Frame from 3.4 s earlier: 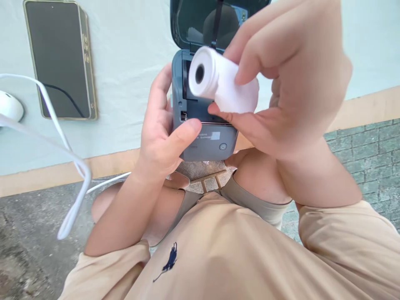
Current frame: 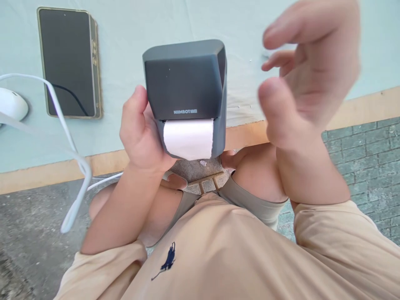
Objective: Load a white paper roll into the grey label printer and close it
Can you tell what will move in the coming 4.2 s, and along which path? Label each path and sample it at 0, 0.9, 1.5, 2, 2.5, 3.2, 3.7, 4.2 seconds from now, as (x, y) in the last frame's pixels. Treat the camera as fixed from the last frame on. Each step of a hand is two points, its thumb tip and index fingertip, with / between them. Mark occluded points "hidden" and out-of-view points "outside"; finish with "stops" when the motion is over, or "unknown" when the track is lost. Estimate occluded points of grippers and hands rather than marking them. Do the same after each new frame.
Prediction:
grey label printer: (188, 100) (208, 108) (212, 109) (207, 104) (202, 104) (200, 103) stops
thick white paper roll with narrow core: (188, 138) (211, 117) (215, 124) (297, 48) (296, 31) (250, 82) stops
thin white paper roll with wide black core: (290, 27) (290, 27) (290, 27) hidden hidden hidden (289, 39) (222, 92)
left hand: (136, 83)/(188, 83) (177, 87)/(192, 73) (185, 96)/(205, 74) (178, 86)/(198, 61) (171, 85)/(188, 51) (170, 83)/(190, 55) (170, 83)/(187, 58) (183, 97)/(187, 69)

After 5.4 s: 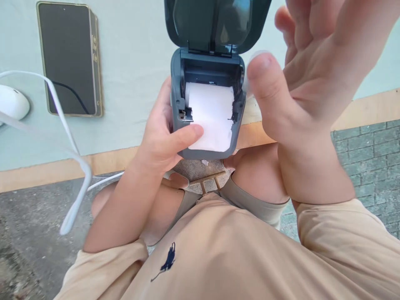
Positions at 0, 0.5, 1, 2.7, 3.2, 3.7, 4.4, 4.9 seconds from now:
grey label printer: (208, 96) (204, 98) (201, 98) (201, 98) (207, 98) (207, 100) (212, 103) (186, 93)
thin white paper roll with wide black core: (209, 107) (210, 127) (206, 141) (202, 139) (208, 104) (213, 103) (227, 106) (277, 57)
left hand: (202, 138)/(195, 74) (203, 132)/(195, 76) (199, 113)/(197, 82) (160, 84)/(191, 84) (179, 94)/(188, 66) (181, 92)/(195, 62) (191, 103)/(204, 75) (137, 64)/(204, 75)
right hand: (252, 67)/outside (247, 113)/(234, 98) (249, 98)/(226, 75) (237, 119)/(228, 64) unknown

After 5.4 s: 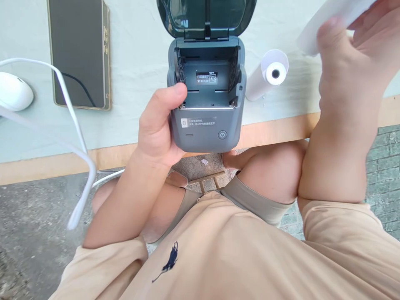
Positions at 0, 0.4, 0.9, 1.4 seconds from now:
grey label printer: (206, 86) (209, 87) (210, 87) (217, 91)
thick white paper roll with narrow core: (267, 76) (267, 76) (281, 63) (253, 87)
thin white paper roll with wide black core: (331, 21) (304, 47) stops
left hand: (161, 65)/(221, 75) (172, 65)/(227, 76) (180, 81)/(221, 81) (215, 94)/(213, 81)
right hand: (329, 21)/outside (300, 78)/outside (268, 85)/(285, 40) (238, 107)/(233, 73)

